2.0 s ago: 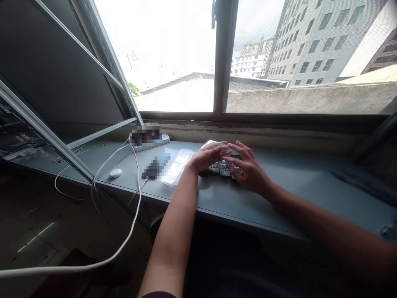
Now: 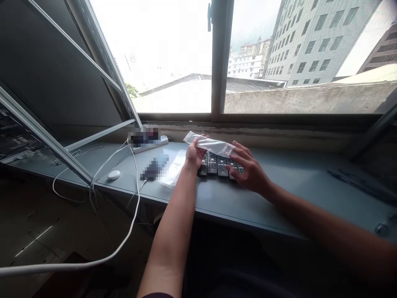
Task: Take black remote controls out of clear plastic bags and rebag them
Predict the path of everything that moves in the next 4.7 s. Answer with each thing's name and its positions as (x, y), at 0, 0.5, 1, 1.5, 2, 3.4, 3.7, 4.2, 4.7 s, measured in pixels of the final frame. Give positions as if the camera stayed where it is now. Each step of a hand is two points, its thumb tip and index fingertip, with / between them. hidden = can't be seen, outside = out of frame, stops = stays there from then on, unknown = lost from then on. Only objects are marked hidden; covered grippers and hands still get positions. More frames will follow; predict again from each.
clear plastic bag: (210, 145) (207, 149) (206, 143) (202, 143) stops
black remote control: hidden hidden (241, 165) (242, 160) (246, 152) (242, 152) (244, 151) (242, 152) (244, 155)
left hand: (199, 138)/(204, 135) (189, 139)/(197, 136) (198, 140)/(202, 137) stops
right hand: (227, 167)/(221, 156) (226, 170)/(217, 163) (231, 163)/(224, 151) (238, 162)/(242, 150) (239, 150)/(242, 150) (245, 148)/(235, 149) stops

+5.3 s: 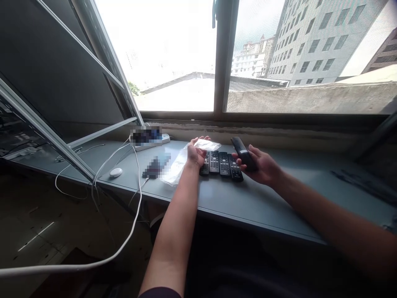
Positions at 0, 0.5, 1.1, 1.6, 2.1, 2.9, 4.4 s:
black remote control: (244, 154) (245, 154) (246, 156) (248, 153) (242, 152) (247, 154) (232, 169)
right hand: (248, 147)/(238, 148) (246, 147)/(239, 148) (245, 148)/(239, 148) (248, 148)/(240, 145) (241, 155)/(244, 150) (239, 156)/(243, 150) (231, 166)/(229, 163)

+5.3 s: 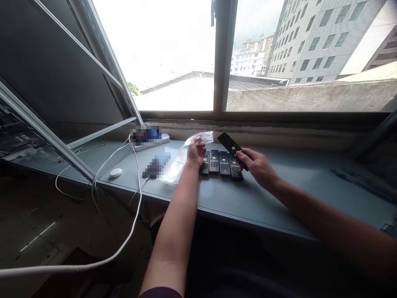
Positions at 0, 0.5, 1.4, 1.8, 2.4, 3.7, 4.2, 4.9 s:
clear plastic bag: (199, 139) (203, 140) (204, 137) (209, 138) (210, 138) (213, 139) (216, 141) (206, 138)
black remote control: (233, 147) (230, 152) (227, 147) (225, 148) (225, 146) (224, 146) (224, 145) (216, 142)
left hand: (201, 136)/(200, 135) (208, 138)/(210, 136) (219, 138)/(217, 138) (223, 141)/(224, 142) (211, 133)/(212, 134) (209, 134)/(208, 133) (221, 139)/(220, 140) (209, 135)/(206, 137)

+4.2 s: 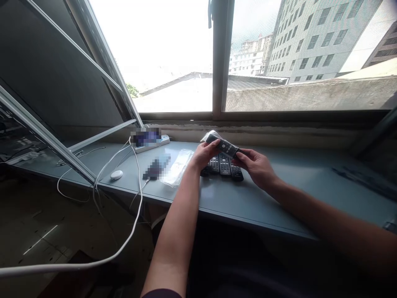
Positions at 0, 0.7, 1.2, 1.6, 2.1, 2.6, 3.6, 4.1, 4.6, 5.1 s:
clear plastic bag: (215, 142) (206, 139) (207, 140) (206, 139) (206, 137) (210, 137) (202, 130) (244, 152) (256, 142) (258, 177)
black remote control: (223, 146) (216, 143) (214, 142) (212, 142) (208, 138) (208, 135) (201, 128) (247, 152) (261, 141) (252, 168)
left hand: (220, 140)/(219, 141) (208, 136)/(205, 137) (207, 135)/(204, 137) (211, 137)/(208, 138) (220, 140)/(218, 141) (227, 147)/(227, 146) (214, 146)/(214, 145) (222, 155)/(228, 156) (213, 150)/(218, 145) (209, 148)/(213, 147)
right hand: (235, 153)/(237, 151) (237, 153)/(235, 149) (237, 153)/(234, 149) (235, 154)/(231, 148) (234, 161)/(225, 156) (233, 162)/(223, 157) (234, 156)/(228, 154) (231, 159)/(230, 149) (247, 142)/(247, 138) (241, 160)/(245, 151)

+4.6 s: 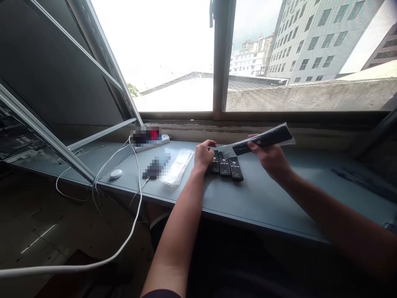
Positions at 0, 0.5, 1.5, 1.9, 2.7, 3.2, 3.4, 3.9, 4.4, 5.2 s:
clear plastic bag: (257, 142) (258, 177) (253, 183) stops
black remote control: (262, 141) (252, 168) (250, 173) stops
clear plastic bag: hidden hidden hidden (176, 167) (176, 167) (175, 169) (175, 169) (174, 168) (197, 139) (220, 147)
left hand: (213, 150)/(218, 145) (209, 148)/(213, 147) (209, 152)/(207, 151) (208, 148)/(204, 150) (202, 153)/(188, 151) (201, 153)/(188, 152) (202, 153)/(188, 153) (202, 153)/(189, 148) (201, 140)/(195, 122) (201, 136)/(200, 139)
right hand: (248, 142)/(248, 138) (241, 160)/(245, 151) (241, 162)/(245, 159) (242, 162)/(247, 157) (241, 162)/(245, 157) (240, 162)/(244, 157) (240, 163)/(244, 157) (241, 163)/(244, 159) (241, 160)/(244, 152) (240, 154)/(240, 154)

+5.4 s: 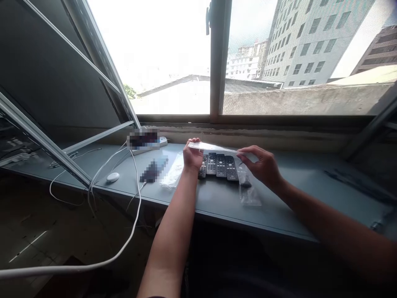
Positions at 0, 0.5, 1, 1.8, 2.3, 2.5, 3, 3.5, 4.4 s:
left hand: (193, 140)/(193, 137) (207, 136)/(225, 141) (216, 141)/(221, 140) (219, 144)/(216, 141) (221, 147)/(218, 141) (220, 146)/(219, 141) (224, 151)/(224, 145) (221, 147)/(224, 146) (194, 142)/(200, 138)
right hand: (238, 155)/(239, 153) (237, 159)/(234, 159) (239, 156)/(234, 156) (237, 159)/(231, 149) (235, 162)/(228, 155) (234, 162)/(227, 157) (233, 163)/(227, 157) (232, 165)/(224, 161) (231, 167)/(225, 164)

